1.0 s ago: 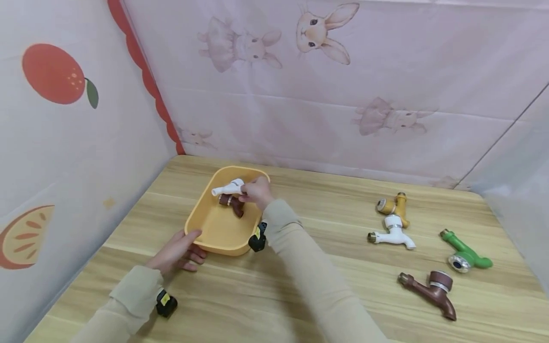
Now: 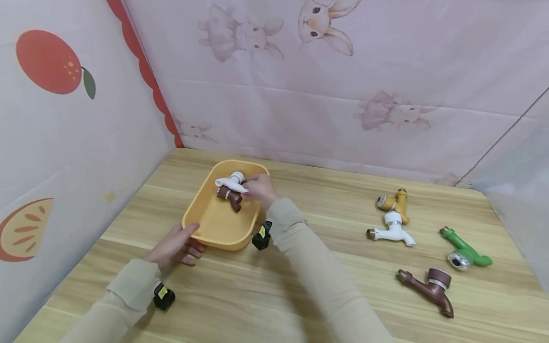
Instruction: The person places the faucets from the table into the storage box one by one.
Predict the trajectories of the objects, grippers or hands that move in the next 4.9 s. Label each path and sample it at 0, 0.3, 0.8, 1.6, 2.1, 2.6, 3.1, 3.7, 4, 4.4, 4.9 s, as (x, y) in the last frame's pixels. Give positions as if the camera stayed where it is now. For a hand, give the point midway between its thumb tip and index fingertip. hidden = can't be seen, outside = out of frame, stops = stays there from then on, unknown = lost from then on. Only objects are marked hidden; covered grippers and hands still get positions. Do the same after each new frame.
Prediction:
right hand: (240, 184) (240, 184) (237, 186) (256, 191) (277, 192) (301, 197) (324, 206) (348, 220) (356, 221) (370, 221) (384, 220)

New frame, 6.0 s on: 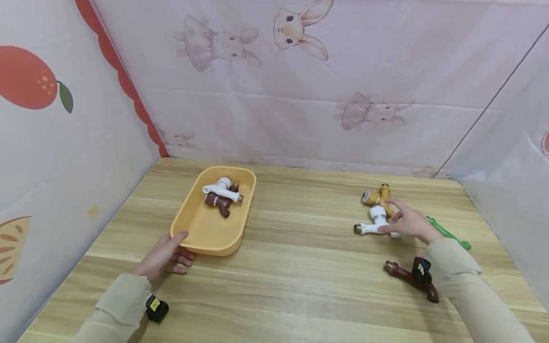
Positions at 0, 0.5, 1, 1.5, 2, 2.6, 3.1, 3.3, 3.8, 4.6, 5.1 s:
white plastic faucet: (378, 224) (376, 226) (375, 226) (374, 226) (376, 225) (378, 224) (379, 219) (379, 219) (378, 222) (377, 218) (373, 214)

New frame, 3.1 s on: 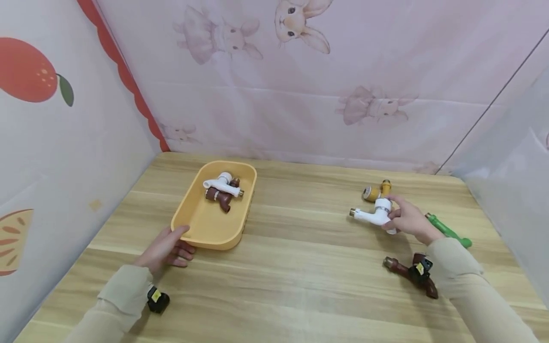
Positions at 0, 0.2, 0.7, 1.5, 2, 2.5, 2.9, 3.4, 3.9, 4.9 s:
white plastic faucet: (380, 215) (380, 215) (381, 214) (380, 210) (376, 205) (370, 200) (364, 196) (351, 192) (342, 189) (327, 185)
right hand: (380, 211) (379, 211) (380, 209) (381, 205) (378, 201) (373, 196) (366, 191) (354, 188) (343, 184) (330, 180)

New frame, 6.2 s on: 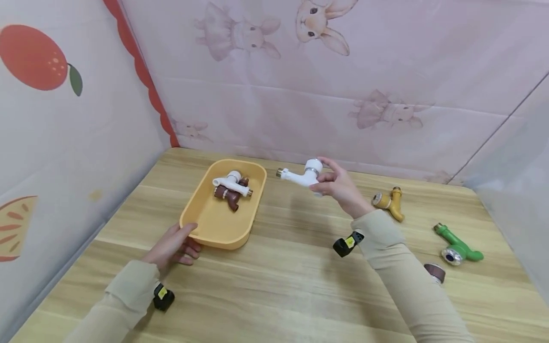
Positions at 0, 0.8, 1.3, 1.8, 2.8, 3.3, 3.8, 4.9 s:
white plastic faucet: (308, 177) (285, 173) (270, 176) (256, 177) (236, 196) (234, 197) (230, 201) (231, 202)
right hand: (310, 172) (285, 168) (271, 173) (259, 173) (234, 192) (229, 194) (231, 192) (248, 185)

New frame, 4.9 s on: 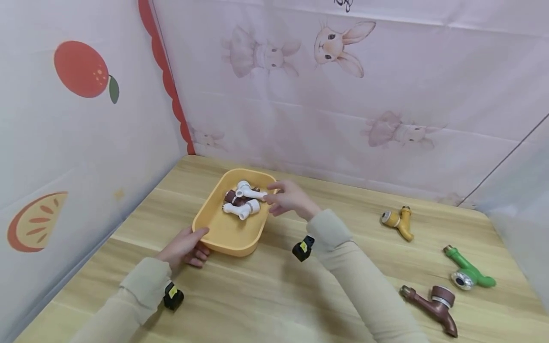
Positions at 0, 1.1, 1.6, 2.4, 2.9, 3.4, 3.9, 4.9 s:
right hand: (262, 193) (320, 202) (347, 207) (372, 216) (391, 225) (406, 241) (417, 257) (433, 289)

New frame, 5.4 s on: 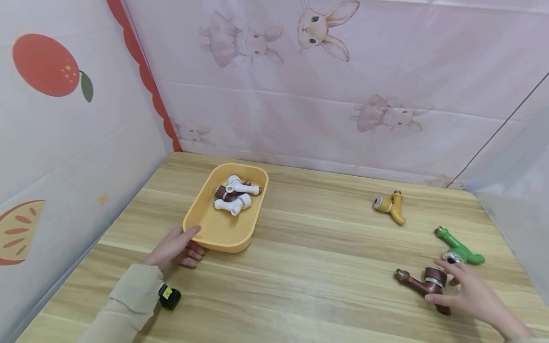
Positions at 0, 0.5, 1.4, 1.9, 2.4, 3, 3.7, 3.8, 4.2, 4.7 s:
brown faucet: (427, 288) (428, 288) (428, 287) (425, 284) (424, 267) (423, 248) (409, 234) (407, 232) (400, 222) (387, 214)
right hand: (426, 278) (425, 282) (424, 285) (421, 282) (420, 263) (418, 244) (405, 230) (402, 228) (394, 220) (383, 210)

